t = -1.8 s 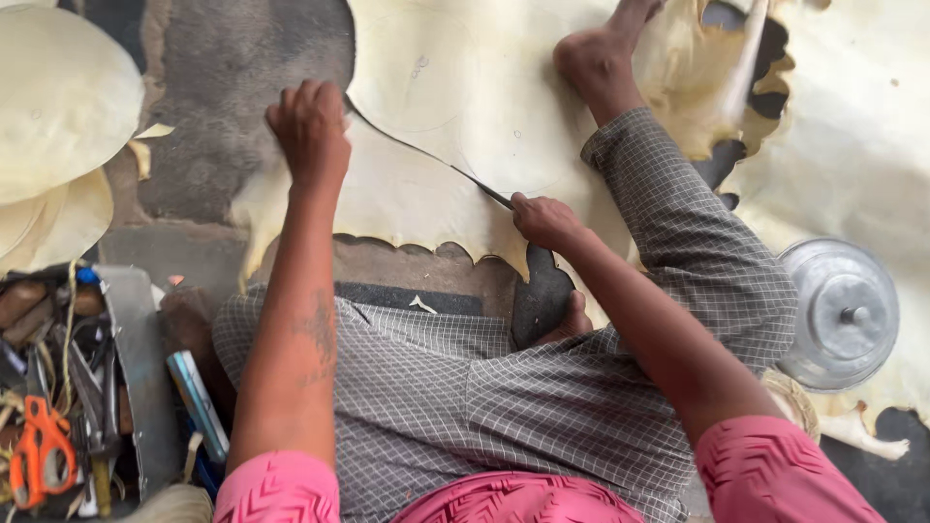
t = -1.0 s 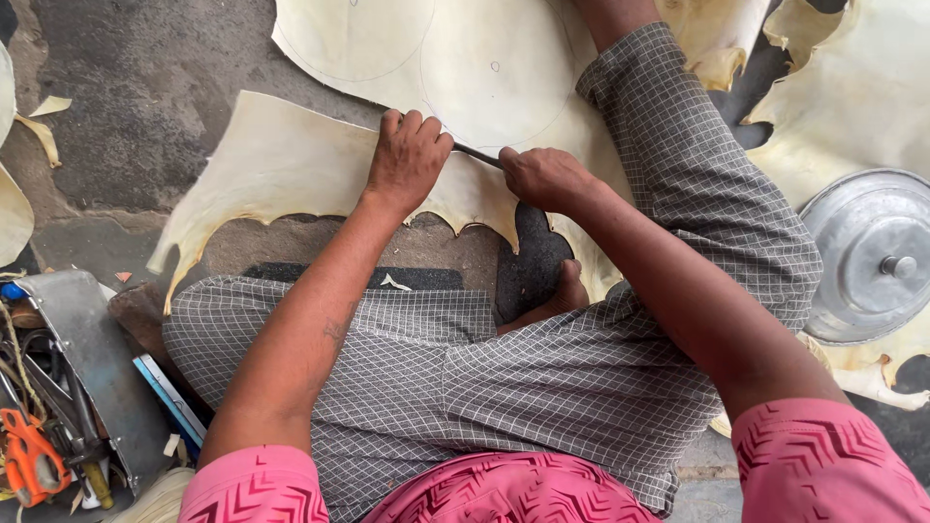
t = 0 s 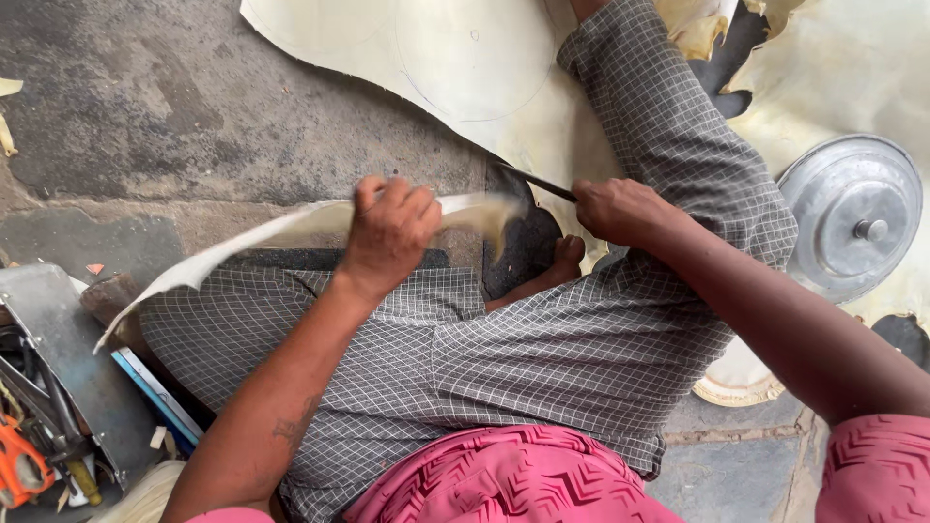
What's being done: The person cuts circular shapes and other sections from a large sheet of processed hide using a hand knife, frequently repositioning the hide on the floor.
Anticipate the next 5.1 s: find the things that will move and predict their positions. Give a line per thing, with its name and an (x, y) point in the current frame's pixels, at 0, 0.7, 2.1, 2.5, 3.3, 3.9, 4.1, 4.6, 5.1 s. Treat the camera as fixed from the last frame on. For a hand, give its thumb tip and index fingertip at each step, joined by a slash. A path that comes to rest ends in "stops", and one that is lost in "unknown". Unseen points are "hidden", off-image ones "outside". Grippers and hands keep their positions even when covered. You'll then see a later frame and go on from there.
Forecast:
large cream hide sheet marked with circles: (465, 58) (465, 58) outside outside outside (439, 6) (426, 8) (453, 20) outside
long dark metal shears: (549, 186) (585, 126) (737, 95) outside (719, 227) (682, 279) (706, 248) hidden hidden
wide ragged hide offcut: (291, 222) outside hidden hidden hidden hidden hidden hidden hidden
left hand: (429, 207)/(421, 217) outside (516, 123)/(518, 129) (520, 153)/(523, 153) (437, 175)/(431, 181) (432, 189)/(430, 185) (442, 185)/(438, 186) (512, 203)/(512, 196) (534, 184)/(536, 158)
right hand: (585, 207)/(591, 207) (598, 171)/(604, 178) (710, 162)/(688, 169) (904, 277)/(853, 266) (709, 254)/(713, 267) (689, 311)/(698, 291) (704, 267)/(706, 277) (700, 289)/(709, 270) (770, 246)/(771, 246)

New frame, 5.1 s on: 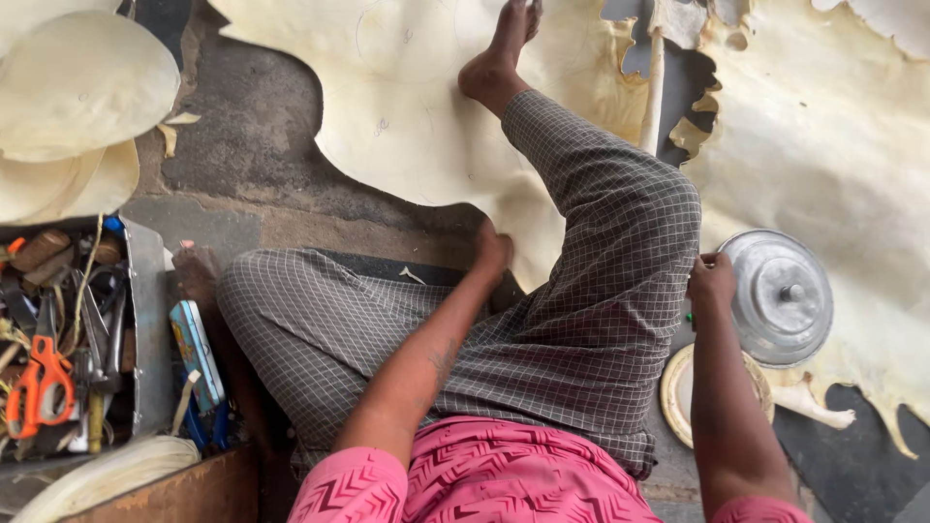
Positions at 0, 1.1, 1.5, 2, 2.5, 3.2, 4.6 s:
large cream hide sheet marked with circles: (436, 80) (400, 108) (516, 74) (500, 46) (463, 57) (483, 61) (456, 102)
long dark metal shears: hidden (814, 251) (775, 169) (358, 109) (324, 107) (339, 128) (353, 160)
left hand: (504, 236)/(504, 219) (467, 226)/(475, 226) (479, 298)/(487, 244) (324, 128)/(311, 125) (315, 124)/(308, 123) stops
right hand: (697, 257)/(699, 260) (815, 266)/(815, 272) (764, 200)/(777, 192) (375, 134)/(384, 129) (336, 125)/(344, 118) (356, 150)/(367, 147) (371, 178)/(381, 176)

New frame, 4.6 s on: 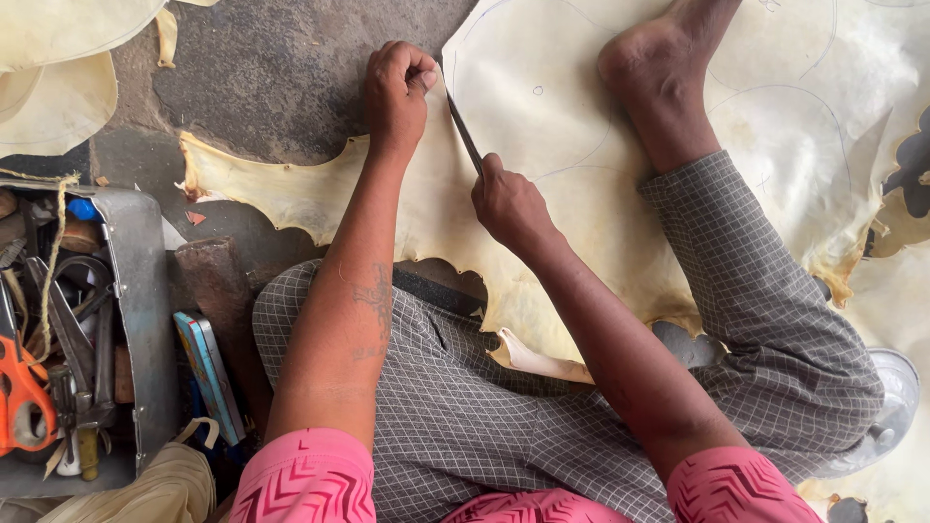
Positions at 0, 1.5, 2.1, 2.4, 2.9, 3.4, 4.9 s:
large cream hide sheet marked with circles: (639, 138) (599, 199) (616, 193) (621, 199) (640, 198) (601, 134) (596, 151)
long dark metal shears: (468, 141) (470, 157) (471, 199) (513, 188) (490, 278) (536, 245) (502, 204)
long ragged hide strip: (320, 196) (291, 116) (287, 117) (285, 118) (323, 156) (342, 182) (341, 166)
left hand: (431, 71)/(427, 70) (397, 108)/(407, 106) (363, 140)/(354, 138) (390, 143)/(392, 122) (434, 134)/(433, 94) (443, 129)/(448, 119) (457, 167)/(445, 177)
right hand: (481, 177)/(494, 178) (483, 195)/(491, 194) (489, 242)/(494, 238) (502, 228)/(523, 232) (497, 350)/(519, 308) (571, 271)/(571, 248) (523, 242)/(529, 247)

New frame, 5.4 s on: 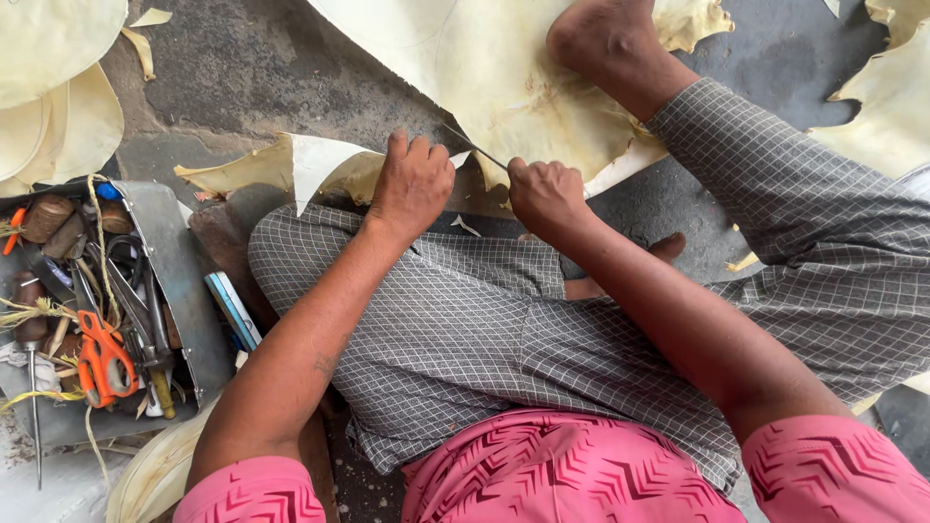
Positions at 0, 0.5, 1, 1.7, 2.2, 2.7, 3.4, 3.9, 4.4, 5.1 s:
large cream hide sheet marked with circles: (501, 58) (501, 58) (501, 58) (501, 58) (501, 58) (501, 58) (501, 58) outside outside outside
long dark metal shears: (485, 154) (486, 150) (497, 156) (536, 182) (535, 194) (570, 120) (611, 115) (658, 106) (792, 141) (805, 148)
long ragged hide strip: (320, 163) (318, 163) (321, 167) (355, 221) (346, 225) (258, 103) hidden hidden hidden hidden
left hand: (440, 171)/(433, 179) (437, 171)/(430, 188) (436, 174)/(428, 188) (472, 247)/(456, 252) (462, 253)/(451, 267) (218, 155)/(219, 155) outside (544, 173)/(505, 150) (352, 20)/outside (494, 151)/(493, 150)
right hand: (522, 180)/(527, 184) (517, 176)/(530, 183) (525, 178)/(538, 184) (572, 211)/(582, 211) (568, 221)/(583, 225) (595, 166)/(612, 170) (619, 162)/(622, 182) (653, 166)/(644, 188) (749, 237)/(716, 251) (773, 232)/(738, 250)

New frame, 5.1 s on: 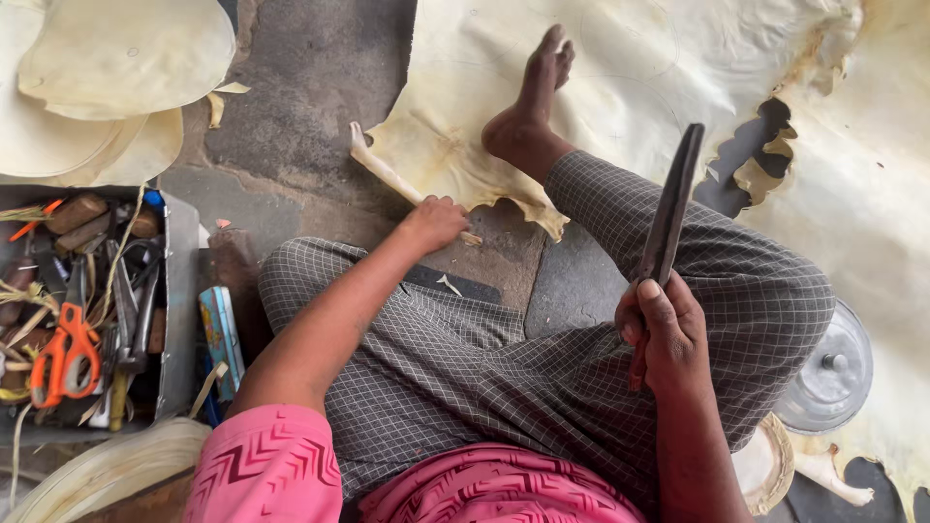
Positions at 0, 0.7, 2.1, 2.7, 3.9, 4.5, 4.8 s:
large cream hide sheet marked with circles: (625, 80) (523, 58) (464, 21) (469, 13) (466, 55) stops
long dark metal shears: (668, 218) (509, 176) (349, 49) (348, 79) (385, 115) (370, 125) (347, 135)
small curled hide offcut: hidden hidden (362, 147) (358, 152) (354, 156) (342, 176) (354, 185)
left hand: (451, 230)/(451, 230) (337, 207)/(327, 189) (334, 60)/(324, 57) (322, 57)/(315, 54) (339, 99)/(310, 83) (337, 164)/(316, 137) (340, 169)/(318, 149)
right hand: (654, 279)/(633, 296) (516, 229)/(512, 246) (357, 84)/(375, 90) (359, 106)/(375, 116) (390, 143)/(407, 157) (378, 160)/(396, 169) (375, 158)/(388, 160)

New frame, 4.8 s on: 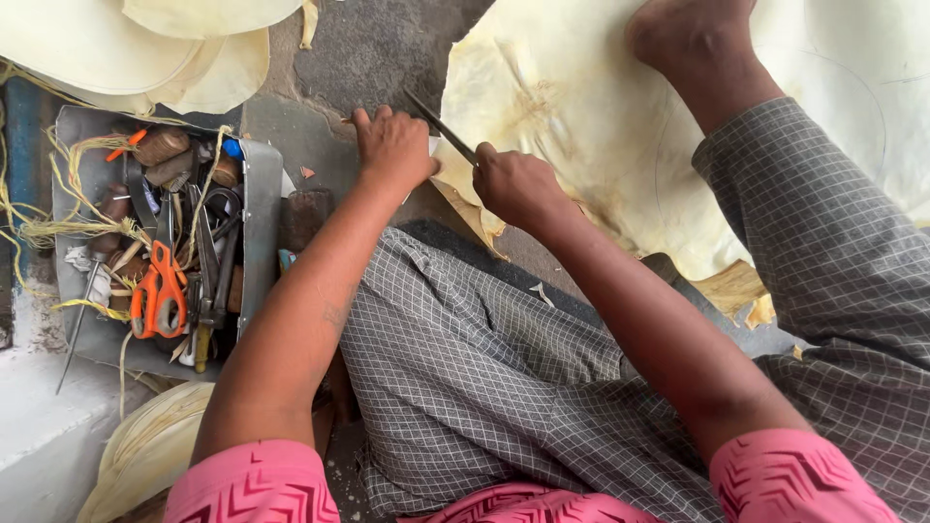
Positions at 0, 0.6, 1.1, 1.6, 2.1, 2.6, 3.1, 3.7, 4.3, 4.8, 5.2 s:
large cream hide sheet marked with circles: (654, 116) (654, 116) (654, 116) (654, 116) (654, 116) (654, 116) (654, 116) (801, 250) (762, 125) outside outside
long dark metal shears: (450, 135) (475, 165) (512, 191) (556, 197) (593, 188) (547, 288) (684, 95) (822, 125) outside outside outside
small curled hide offcut: (450, 186) (450, 182) (453, 194) (460, 220) (448, 264) (389, 181) hidden hidden hidden hidden hidden
left hand: (437, 167)/(416, 141) (435, 162)/(410, 138) (411, 154)/(408, 159) (413, 214)/(409, 222) (430, 300)/(423, 300) (422, 164)/(391, 146) (465, 95)/(374, 84) (489, 161)/(484, 153) (579, 3)/outside outside outside
right hand: (478, 166)/(493, 167) (511, 191)/(526, 190) (550, 206)/(561, 210) (586, 210)/(596, 203) (620, 210)/(626, 205) (585, 318)/(598, 307) (685, 169)/(703, 179) (782, 223)/(782, 236) (714, 43)/(733, 44) outside outside

